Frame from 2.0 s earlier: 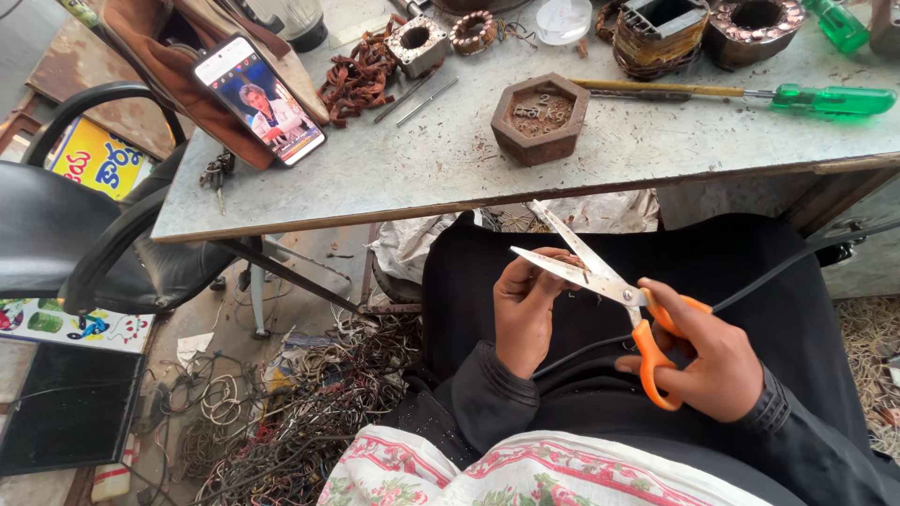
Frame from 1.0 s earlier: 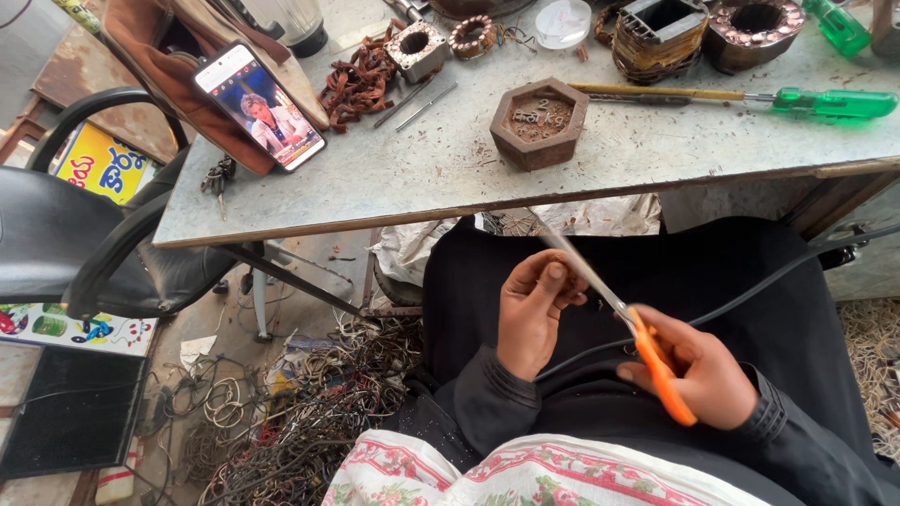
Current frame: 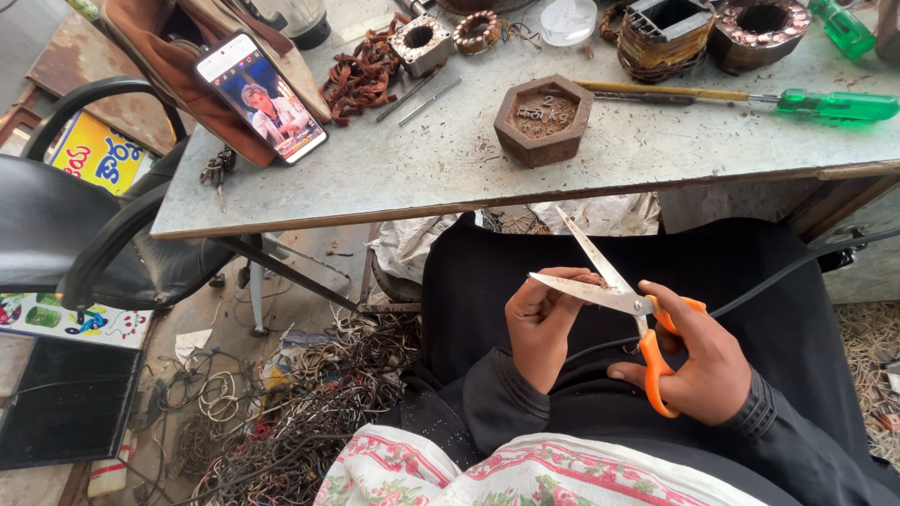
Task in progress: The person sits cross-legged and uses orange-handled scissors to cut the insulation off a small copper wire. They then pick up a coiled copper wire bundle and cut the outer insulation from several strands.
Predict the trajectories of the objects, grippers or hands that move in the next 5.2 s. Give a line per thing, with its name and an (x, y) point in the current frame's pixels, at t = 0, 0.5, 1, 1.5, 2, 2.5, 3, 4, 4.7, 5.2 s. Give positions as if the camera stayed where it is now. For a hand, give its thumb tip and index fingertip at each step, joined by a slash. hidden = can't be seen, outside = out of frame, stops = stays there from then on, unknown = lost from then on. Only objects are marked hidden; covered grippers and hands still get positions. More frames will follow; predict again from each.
orange-handled scissors: (638, 305) (633, 316) (643, 311) (641, 304) (636, 315) (625, 307) (641, 302) (635, 301) (627, 296) (619, 293)
small coiled copper wire bundle: (582, 284) (580, 279) (569, 277) (584, 281) (580, 277) (571, 277) (579, 275) (557, 263) (545, 256) (539, 250)
left hand: (581, 290)/(585, 275) (567, 275)/(580, 263) (552, 265)/(566, 253) (577, 285)/(581, 264) (569, 271)/(581, 261) (560, 268)/(575, 257) (578, 272)/(585, 258) (544, 253)/(554, 243) (540, 248)/(547, 241) (517, 240)/(537, 244)
right hand: (611, 377)/(641, 277) (626, 382)/(620, 316) (624, 394)/(630, 305) (614, 382)/(645, 282) (624, 379)/(620, 316) (616, 388)/(628, 301) (623, 369)/(653, 303) (628, 394)/(635, 285) (643, 366)/(635, 291) (641, 367)/(638, 287)

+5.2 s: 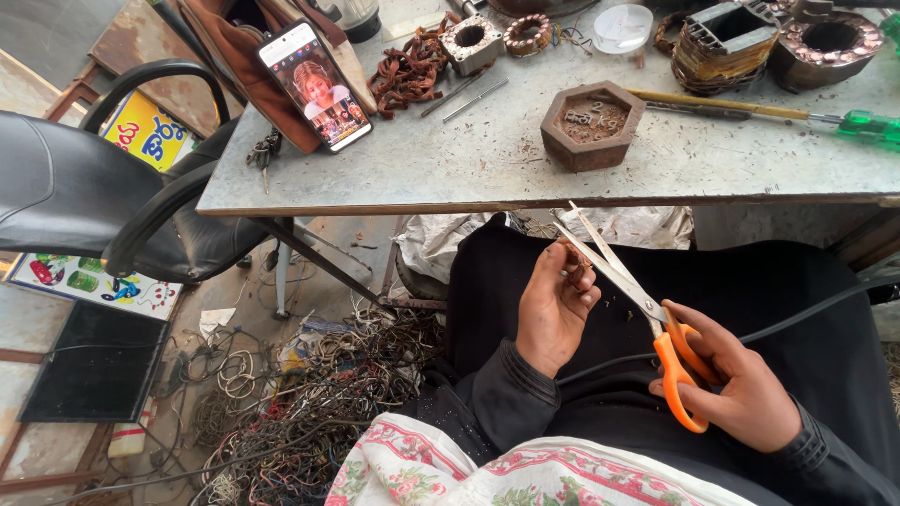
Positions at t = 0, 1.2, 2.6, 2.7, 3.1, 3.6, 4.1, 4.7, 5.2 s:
orange-handled scissors: (651, 308) (632, 322) (633, 322) (634, 322) (642, 320) (648, 310) (726, 253) (750, 134) (727, 140)
small coiled copper wire bundle: (574, 257) (560, 263) (551, 261) (550, 261) (571, 270) (594, 279) (554, 256) (554, 249) (602, 265)
left hand: (553, 246)/(573, 251) (540, 246)/(563, 248) (532, 240)/(549, 252) (526, 244)/(547, 248) (553, 258)/(571, 255) (592, 272)/(596, 263) (540, 247)/(549, 243) (544, 238)/(551, 235) (597, 265)/(603, 255)
right hand: (669, 385)/(671, 304) (652, 398)/(654, 307) (653, 397)/(656, 304) (653, 397)/(658, 302) (652, 396)/(664, 303) (654, 396)/(670, 307) (752, 324)/(764, 264) (780, 169)/(794, 140) (714, 240)/(715, 218)

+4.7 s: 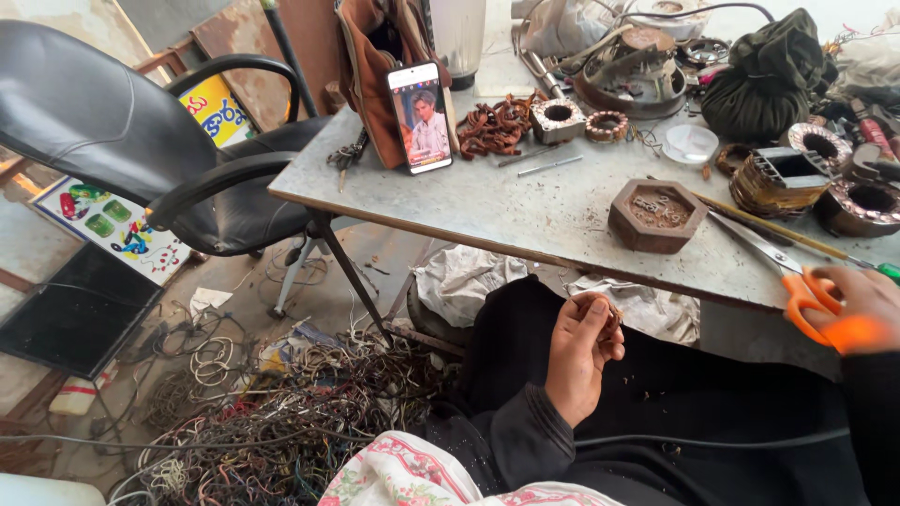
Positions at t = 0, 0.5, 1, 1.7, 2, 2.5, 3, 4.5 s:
small coiled copper wire bundle: (605, 318) (650, 343) (673, 377) (677, 379) (678, 378) (669, 388) (676, 378) (621, 333)
left hand: (599, 305)/(604, 304) (645, 342)/(652, 334) (674, 376)/(678, 368) (669, 364)/(679, 367) (676, 376)/(681, 371) (682, 391)/(685, 388) (680, 388)/(682, 378) (608, 318)/(626, 318)
right hand: (808, 300)/(823, 278) (753, 347)/(756, 327) (699, 391)/(694, 378) (693, 388)/(707, 382) (702, 394)/(699, 377) (705, 400)/(679, 393) (707, 390)/(693, 383) (830, 308)/(818, 304)

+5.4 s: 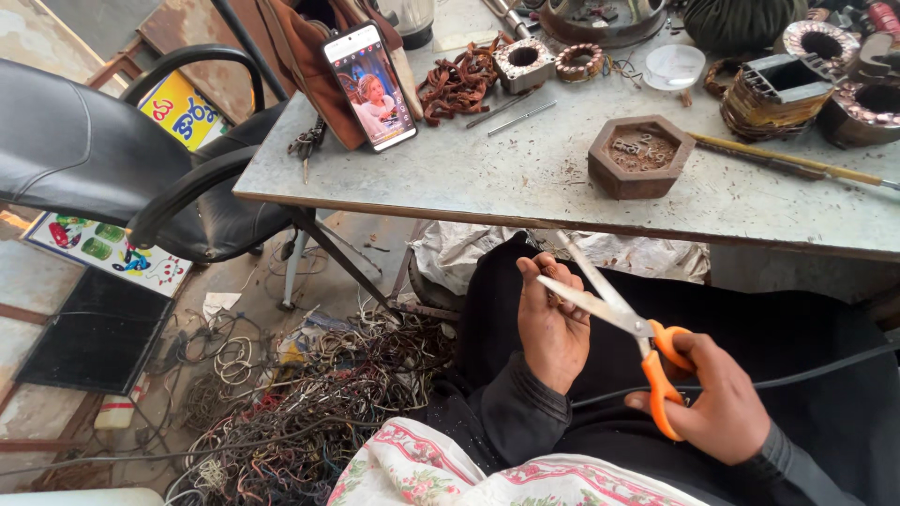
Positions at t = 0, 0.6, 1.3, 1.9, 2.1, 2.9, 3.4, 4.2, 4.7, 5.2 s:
orange-handled scissors: (638, 326) (628, 335) (602, 349) (621, 334) (642, 335) (677, 324) (664, 331) (696, 331) (670, 336) (682, 330)
small coiled copper wire bundle: (560, 292) (574, 300) (563, 312) (582, 287) (594, 295) (613, 273) (615, 280) (623, 291) (623, 284) (601, 267)
left hand: (519, 264)/(550, 267) (556, 269)/(564, 293) (532, 279)/(549, 297) (555, 276)/(577, 262) (582, 279)/(601, 268) (602, 281)/(611, 261) (614, 290)/(614, 254) (608, 294)/(617, 262) (617, 294)/(619, 257) (596, 280)/(597, 258)
right hand: (631, 404)/(670, 340) (625, 398)/(671, 346) (595, 409)/(629, 380) (617, 407)/(622, 392) (630, 391)/(667, 378) (667, 378)/(700, 370) (657, 397)/(663, 392) (682, 382)/(738, 373) (663, 397)/(670, 399) (658, 399)/(698, 378)

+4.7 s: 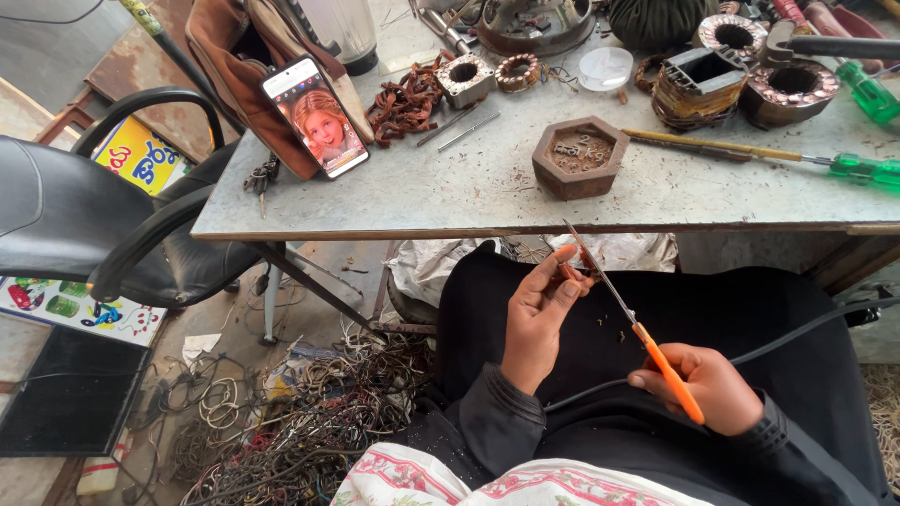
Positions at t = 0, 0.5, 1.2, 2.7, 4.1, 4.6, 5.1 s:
orange-handled scissors: (631, 318) (640, 310) (630, 316) (619, 331) (629, 327) (674, 294) (623, 121)
small coiled copper wire bundle: (579, 274) (559, 261) (550, 267) (582, 296) (577, 292) (510, 269) (531, 259)
left hand: (574, 285)/(573, 249) (556, 273)/(555, 253) (536, 266)/(549, 254) (564, 290)/(574, 286) (564, 282)/(577, 280) (504, 260)/(506, 252) (526, 258)/(530, 253)
right hand: (636, 377)/(644, 378) (631, 380)/(665, 354) (624, 378)/(666, 349) (609, 394)/(623, 370) (618, 392)/(637, 361) (672, 371)/(665, 343) (640, 171)/(675, 138)

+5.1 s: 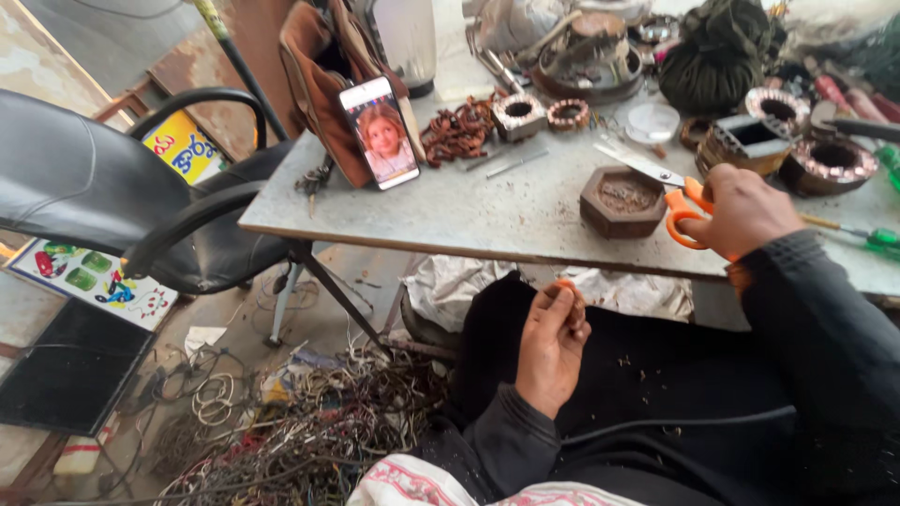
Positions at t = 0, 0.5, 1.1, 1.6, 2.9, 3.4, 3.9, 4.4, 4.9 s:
orange-handled scissors: (669, 177) (652, 170) stops
small coiled copper wire bundle: (568, 295) (568, 283) (622, 326) (625, 324) (635, 331) (641, 344) (660, 347) (639, 336) (648, 334)
left hand: (563, 294)/(568, 290) (554, 281)/(560, 274) (602, 319)/(612, 297) (610, 324)/(621, 323) (616, 330)/(629, 331) (636, 348)/(643, 348) (646, 356)/(655, 352) (638, 348)/(640, 341) (641, 347)/(643, 333)
right hand: (679, 226)/(715, 199) (611, 309)/(588, 277) (635, 340)/(631, 321) (641, 346)/(638, 323) (726, 316)/(720, 310) (657, 361)/(657, 345) (675, 355)/(668, 345) (661, 356)/(658, 341) (666, 344)/(659, 329)

